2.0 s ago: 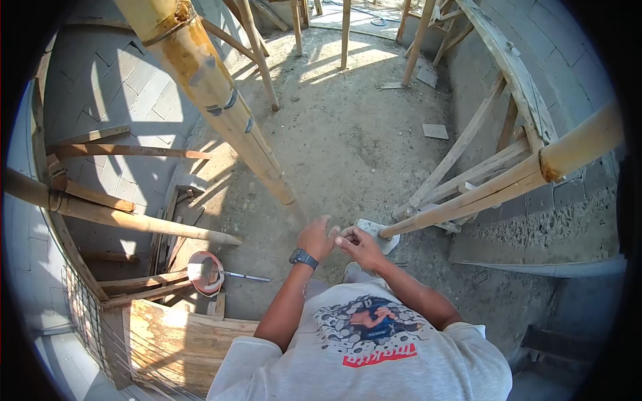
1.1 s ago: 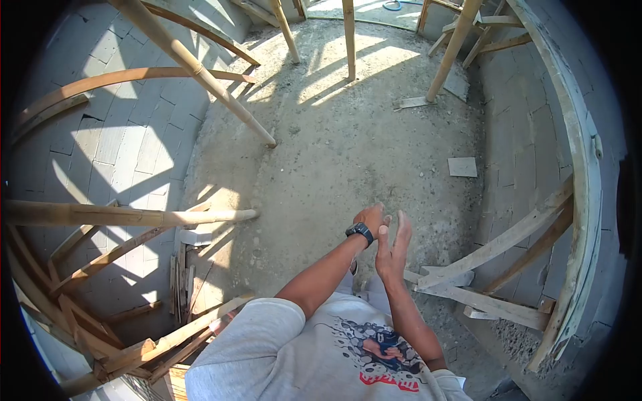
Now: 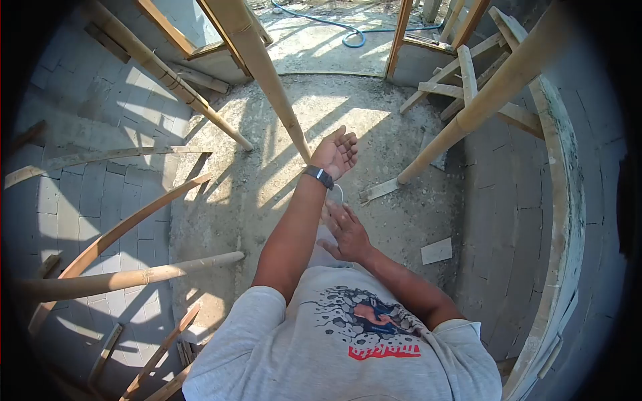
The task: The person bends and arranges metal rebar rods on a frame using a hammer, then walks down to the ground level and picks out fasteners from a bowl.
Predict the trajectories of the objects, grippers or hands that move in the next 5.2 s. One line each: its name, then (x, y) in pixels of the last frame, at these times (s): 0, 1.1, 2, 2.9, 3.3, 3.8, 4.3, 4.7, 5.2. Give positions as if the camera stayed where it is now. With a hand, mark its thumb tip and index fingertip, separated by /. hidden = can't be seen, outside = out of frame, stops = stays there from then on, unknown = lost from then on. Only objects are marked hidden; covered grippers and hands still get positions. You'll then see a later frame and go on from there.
left hand: (343, 128)/(352, 137) (282, 88)/(283, 94) outside outside (457, 7)/(456, 9) (486, 23)/(483, 24) (517, 33)/(515, 33) (525, 32)/(523, 34) (533, 34)/(531, 35)
right hand: (323, 240)/(323, 216) outside outside (443, 2)/(441, 5) (469, 17)/(467, 20) (513, 43)/(511, 44) (531, 47)/(530, 49) (532, 41)/(532, 43) (534, 33)/(533, 35)

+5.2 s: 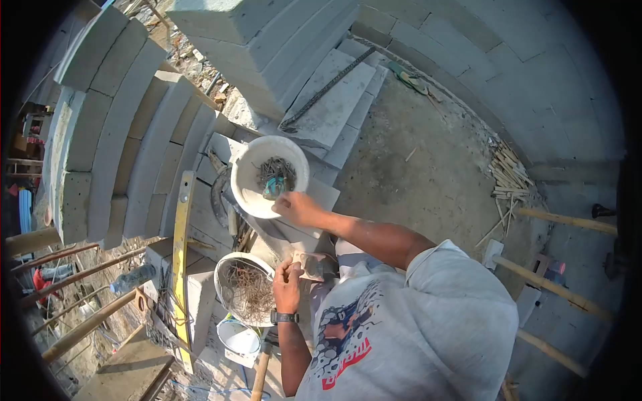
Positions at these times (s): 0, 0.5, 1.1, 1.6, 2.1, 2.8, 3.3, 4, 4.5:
left hand: (297, 266)/(292, 261) (300, 252)/(297, 245) (420, 236)/(415, 232) (477, 184)/(465, 181) (483, 140)/(478, 143) (478, 63)/(471, 59) (442, 34)/(432, 39) (421, 55)/(418, 68) (454, 133)/(453, 142)
right hand: (276, 208)/(281, 206) (347, 235)/(350, 233) unknown

